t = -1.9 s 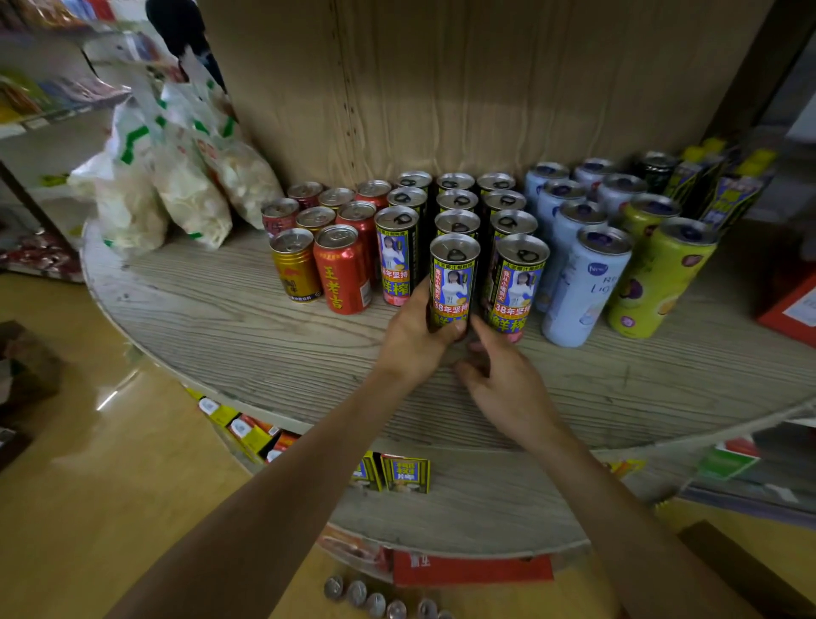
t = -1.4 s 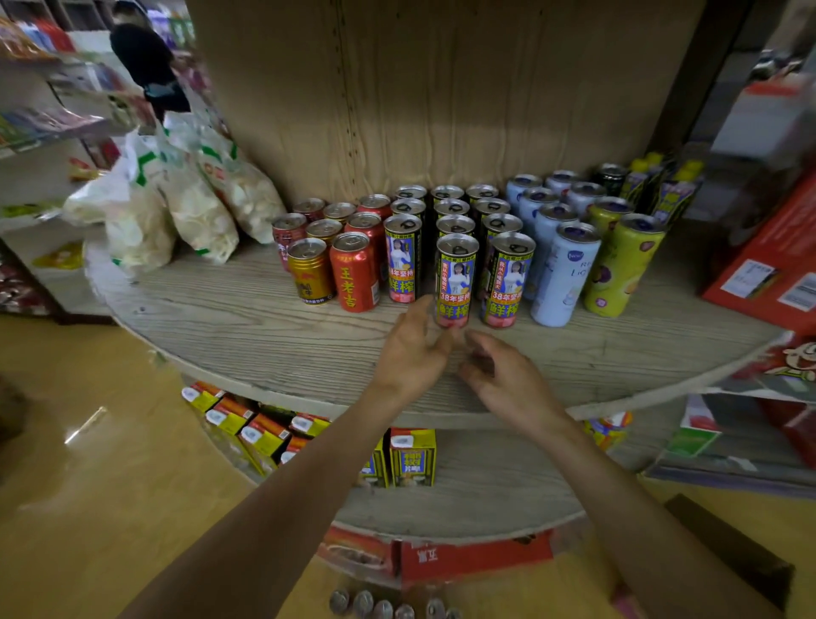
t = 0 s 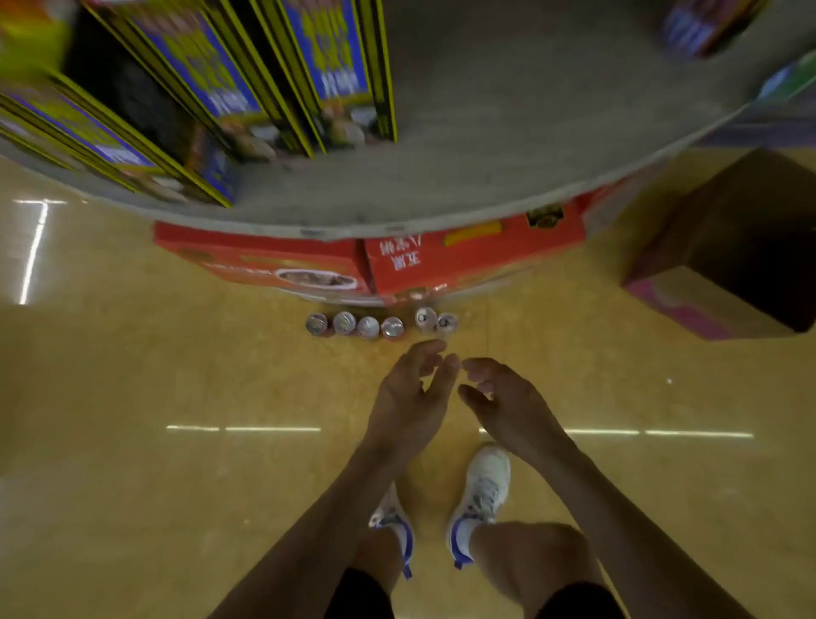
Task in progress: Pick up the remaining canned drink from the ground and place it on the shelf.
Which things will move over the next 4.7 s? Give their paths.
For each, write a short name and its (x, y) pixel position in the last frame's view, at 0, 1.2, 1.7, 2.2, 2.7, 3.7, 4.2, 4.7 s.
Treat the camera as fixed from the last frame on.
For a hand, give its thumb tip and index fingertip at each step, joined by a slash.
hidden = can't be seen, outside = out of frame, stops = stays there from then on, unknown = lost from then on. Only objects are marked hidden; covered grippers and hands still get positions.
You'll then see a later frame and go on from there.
tall black and yellow coconut drink can: (446, 324) (446, 327) (448, 328) (454, 327) (455, 330) (455, 330) (459, 331) (471, 366)
left hand: (455, 354)/(447, 342) (433, 318)/(436, 300) (454, 347)/(456, 319) (471, 344)/(457, 316) (474, 355)/(457, 322) (463, 350)/(459, 331) (463, 365)/(462, 342) (484, 410)/(480, 377)
right hand: (462, 385)/(462, 359) (440, 336)/(447, 318) (453, 326)/(454, 307) (452, 316)/(456, 294) (454, 313)/(449, 302) (460, 313)/(457, 301) (464, 344)/(457, 316) (472, 382)/(476, 336)

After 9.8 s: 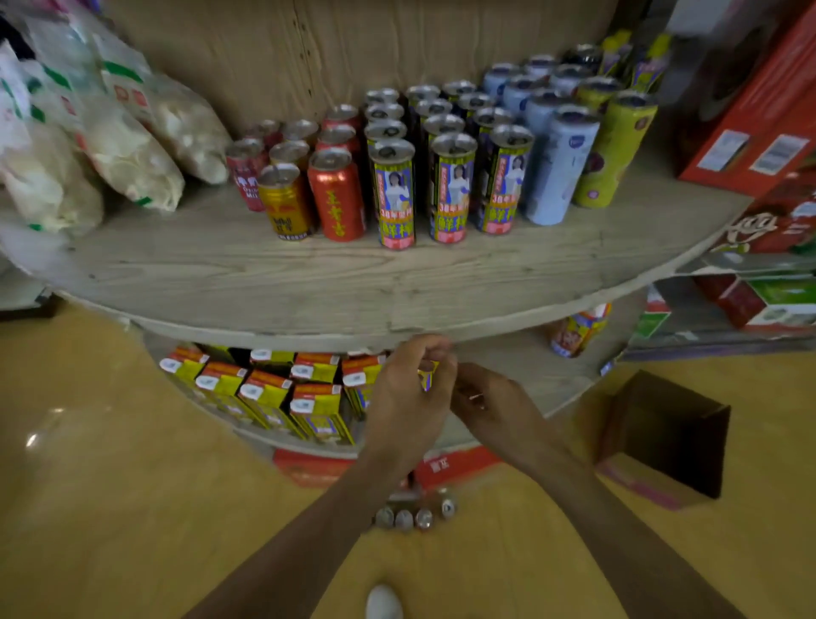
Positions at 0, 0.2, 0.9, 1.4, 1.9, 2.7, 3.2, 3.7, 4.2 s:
tall black and yellow coconut drink can: (447, 508) (447, 508) (447, 508) (447, 508) (447, 510) (447, 521) (445, 527) (451, 522) (455, 517)
left hand: (448, 357)/(449, 342) (451, 418)/(443, 406) (453, 523)/(448, 510) (447, 527)/(443, 514) (438, 520)/(435, 498) (456, 540)/(454, 512) (451, 537)/(459, 529) (459, 538)/(460, 527) (465, 544)/(461, 533)
right hand: (449, 391)/(436, 384) (455, 443)/(448, 424) (456, 534)/(458, 516) (451, 535)/(459, 515) (446, 519)/(450, 495) (448, 507)/(449, 499) (453, 505)/(444, 504) (455, 512)/(451, 505) (457, 522)/(454, 513)

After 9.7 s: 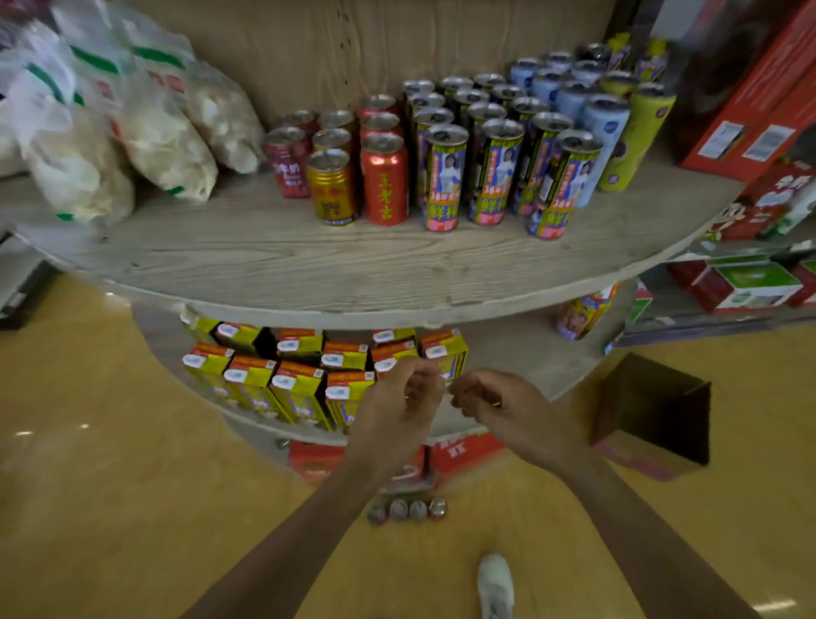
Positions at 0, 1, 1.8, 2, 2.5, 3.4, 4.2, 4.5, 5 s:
red herbal tea can with yellow characters: (437, 509) (437, 509) (437, 509) (437, 509) (437, 512) (446, 511) (451, 520) (456, 531) (470, 473)
left hand: (435, 379)/(441, 374) (451, 525)/(444, 506) (430, 532)/(424, 506) (434, 525)/(431, 497) (430, 528)/(432, 498) (456, 522)/(450, 496) (468, 551)/(451, 531) (475, 574)/(457, 547) (494, 538)/(466, 480)
right hand: (458, 398)/(449, 396) (477, 537)/(473, 519) (453, 534)/(454, 508) (445, 527)/(448, 496) (434, 520)/(441, 500) (451, 500)/(446, 489) (459, 508)/(451, 507) (464, 520)/(455, 521) (478, 448)/(468, 447)

